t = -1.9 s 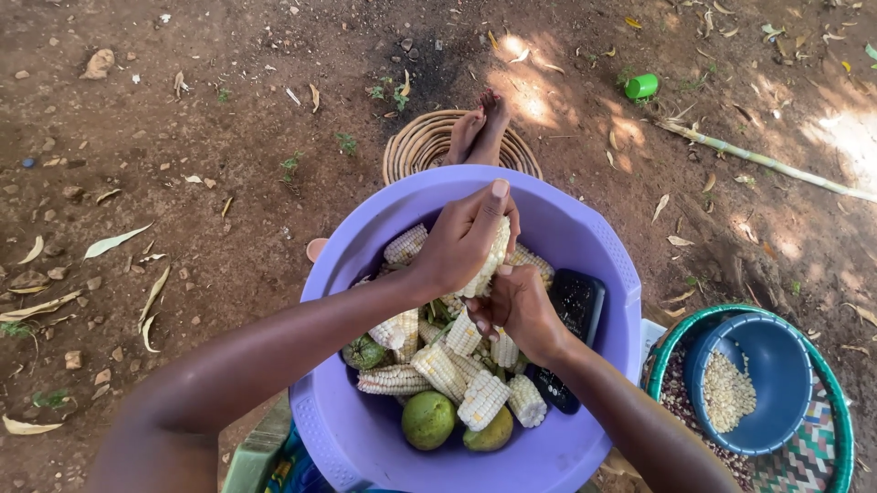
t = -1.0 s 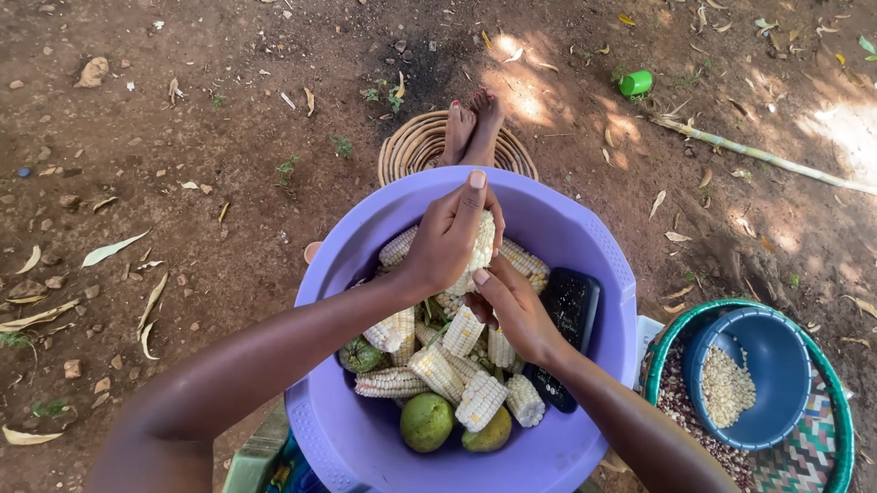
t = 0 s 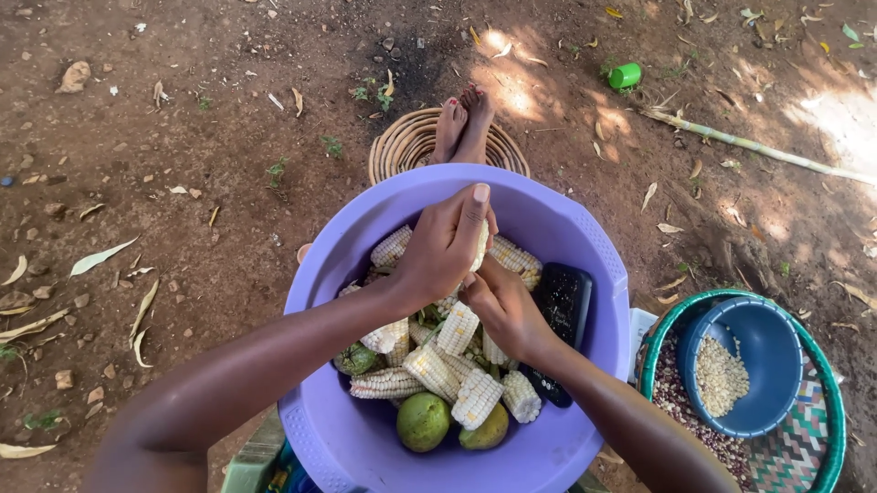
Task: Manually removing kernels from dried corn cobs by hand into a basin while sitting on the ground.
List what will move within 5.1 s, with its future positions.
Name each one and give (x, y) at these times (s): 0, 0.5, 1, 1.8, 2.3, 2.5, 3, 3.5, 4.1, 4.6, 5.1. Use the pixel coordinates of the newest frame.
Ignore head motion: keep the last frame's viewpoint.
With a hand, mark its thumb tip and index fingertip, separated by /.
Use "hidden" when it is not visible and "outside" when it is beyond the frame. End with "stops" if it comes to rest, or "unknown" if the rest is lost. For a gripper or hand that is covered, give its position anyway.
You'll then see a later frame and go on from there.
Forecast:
left hand: (475, 190)/(495, 231) (485, 200)/(496, 237) (465, 185)/(492, 228) (459, 185)/(491, 227) (458, 179)/(492, 224) (458, 183)/(494, 222) stops
right hand: (475, 268)/(439, 253) (483, 279)/(446, 278) (471, 281)/(446, 280) (475, 282)/(450, 287) (477, 261)/(450, 272) (482, 264)/(447, 245) (477, 264)/(455, 277) (474, 266)/(467, 279) (480, 271)/(471, 234) (480, 271)/(470, 238) (481, 268)/(461, 241)

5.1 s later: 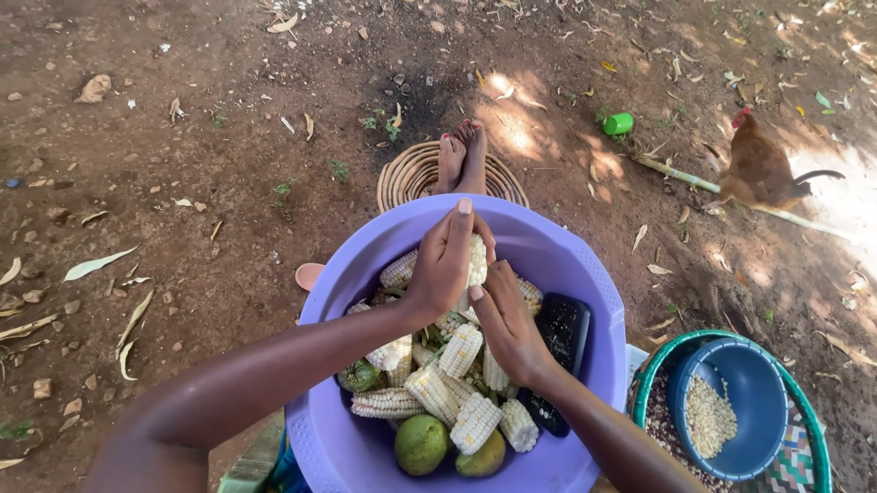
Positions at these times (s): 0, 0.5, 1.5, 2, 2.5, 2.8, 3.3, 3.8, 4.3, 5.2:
left hand: (458, 205)/(491, 242) (458, 207)/(490, 243) (447, 183)/(481, 225) (469, 202)/(500, 242) (472, 211)/(500, 248) (478, 219)/(500, 253) (457, 199)/(490, 238) (460, 199)/(492, 241) (473, 208)/(500, 252) (459, 200)/(488, 249)
right hand: (481, 284)/(462, 258) (477, 284)/(460, 274) (487, 282)/(471, 282) (487, 284)/(458, 266) (486, 289)/(458, 262) (493, 290)/(453, 275) (486, 288)/(453, 269) (484, 300)/(451, 270) (485, 291)/(454, 280) (484, 285)/(459, 261)

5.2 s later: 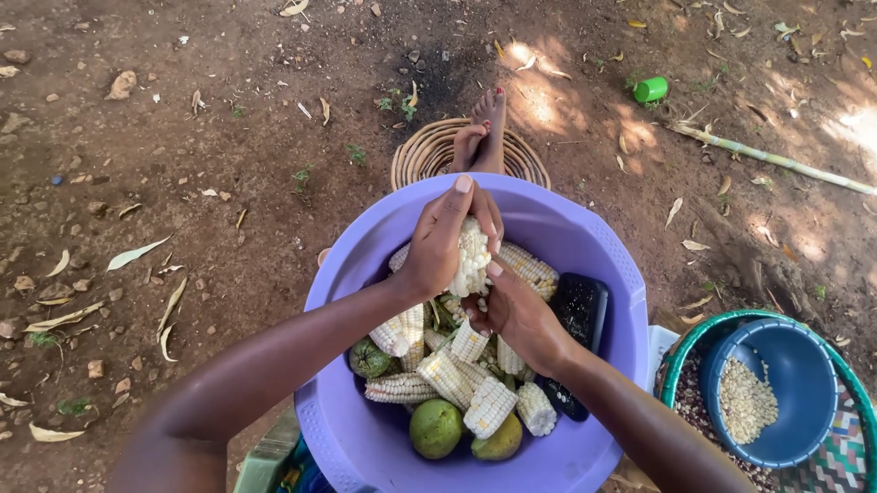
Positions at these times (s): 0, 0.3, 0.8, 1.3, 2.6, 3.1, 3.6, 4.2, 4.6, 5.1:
left hand: (460, 182)/(492, 232) (474, 195)/(500, 246) (462, 184)/(492, 236) (472, 184)/(500, 234) (463, 180)/(499, 234) (463, 179)/(498, 234) (470, 184)/(500, 233) (471, 180)/(502, 232) (475, 184)/(504, 234) (462, 171)/(494, 228)
right hand: (494, 269)/(468, 245) (491, 280)/(463, 267) (489, 269)/(464, 278) (487, 290)/(467, 283) (488, 262)/(465, 261) (484, 259)/(479, 281) (477, 260)/(483, 286) (477, 263)/(480, 291) (481, 261)/(484, 295) (484, 289)/(466, 273)

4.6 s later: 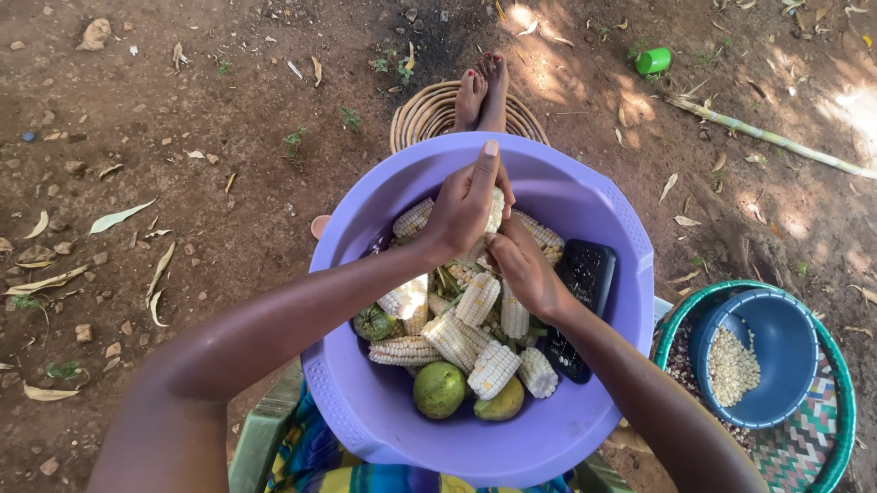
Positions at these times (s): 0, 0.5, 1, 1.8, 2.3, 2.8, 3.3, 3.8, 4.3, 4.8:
white corn cob: (492, 218) (482, 217) (483, 219) (481, 217) (494, 221) (491, 225) (484, 220) (504, 215) (543, 194) (519, 203)
left hand: (488, 150)/(514, 203) (475, 135)/(505, 195) (474, 137)/(509, 194) (471, 137)/(505, 195) (488, 154)/(516, 211) (487, 152)/(518, 206) (453, 146)/(495, 199) (510, 164)/(541, 172) (533, 179)/(563, 155) (506, 165)/(555, 180)
right hand: (490, 230)/(492, 265) (491, 259)/(473, 243) (496, 244)/(481, 247) (489, 259)/(466, 234) (492, 237)/(479, 267) (506, 232)/(485, 222) (476, 271)/(465, 229) (510, 228)/(473, 219) (550, 203)/(530, 204) (528, 212)/(495, 234)

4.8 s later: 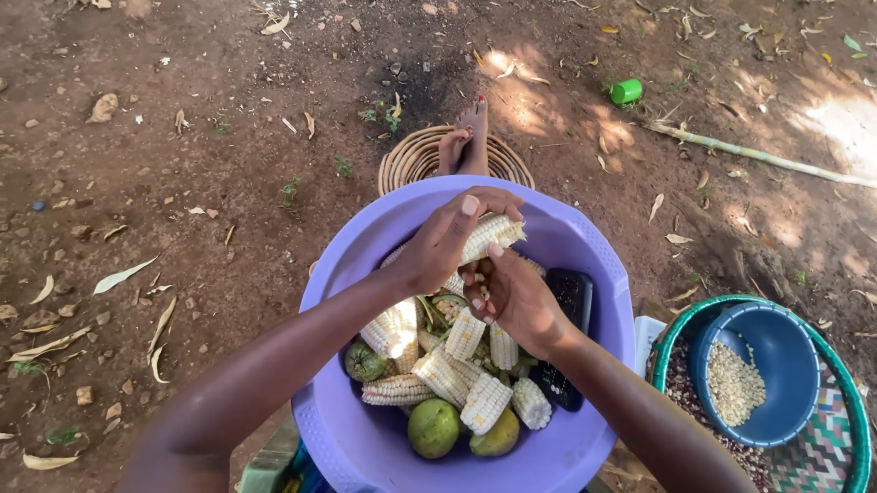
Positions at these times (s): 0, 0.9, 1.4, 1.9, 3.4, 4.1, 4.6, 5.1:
left hand: (471, 203)/(522, 212) (455, 189)/(515, 223) (460, 191)/(515, 230) (463, 193)/(515, 233) (467, 200)/(518, 233) (472, 203)/(517, 236) (456, 193)/(510, 227) (465, 203)/(514, 231)
right hand: (501, 243)/(472, 266) (490, 259)/(467, 275) (485, 268)/(475, 285) (477, 273)/(461, 296) (478, 274)/(467, 301) (475, 272)/(456, 297) (483, 290)/(469, 286) (496, 272)/(494, 285)

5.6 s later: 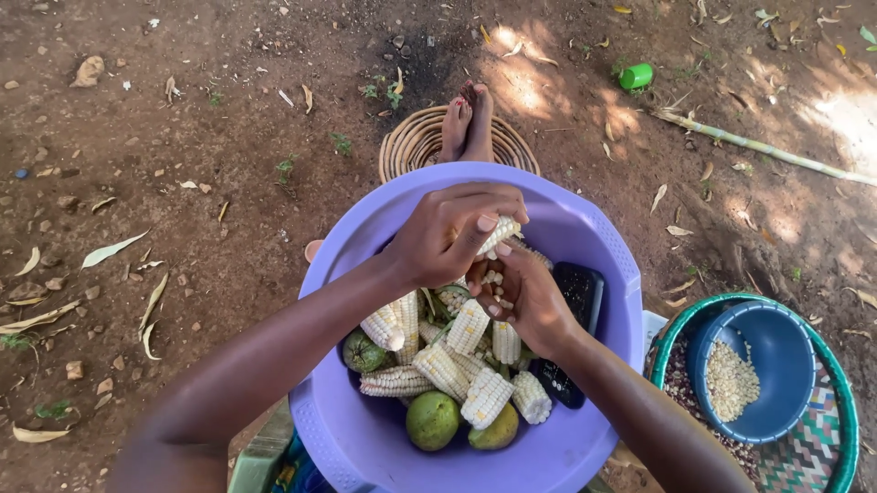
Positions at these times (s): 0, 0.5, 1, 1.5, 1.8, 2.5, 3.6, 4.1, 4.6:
left hand: (490, 216)/(523, 218) (496, 233)/(525, 217) (489, 210)/(523, 216) (483, 212)/(522, 219) (493, 244)/(527, 229) (494, 248)/(530, 224) (470, 215)/(525, 226) (470, 203)/(529, 222) (466, 200)/(527, 225)
right hand: (505, 245)/(497, 265) (502, 249)/(485, 256) (496, 259)/(486, 264) (506, 244)/(466, 263) (509, 248)/(475, 266) (504, 255)/(482, 272) (495, 258)/(478, 278) (485, 267)/(468, 278) (488, 255)/(468, 285)

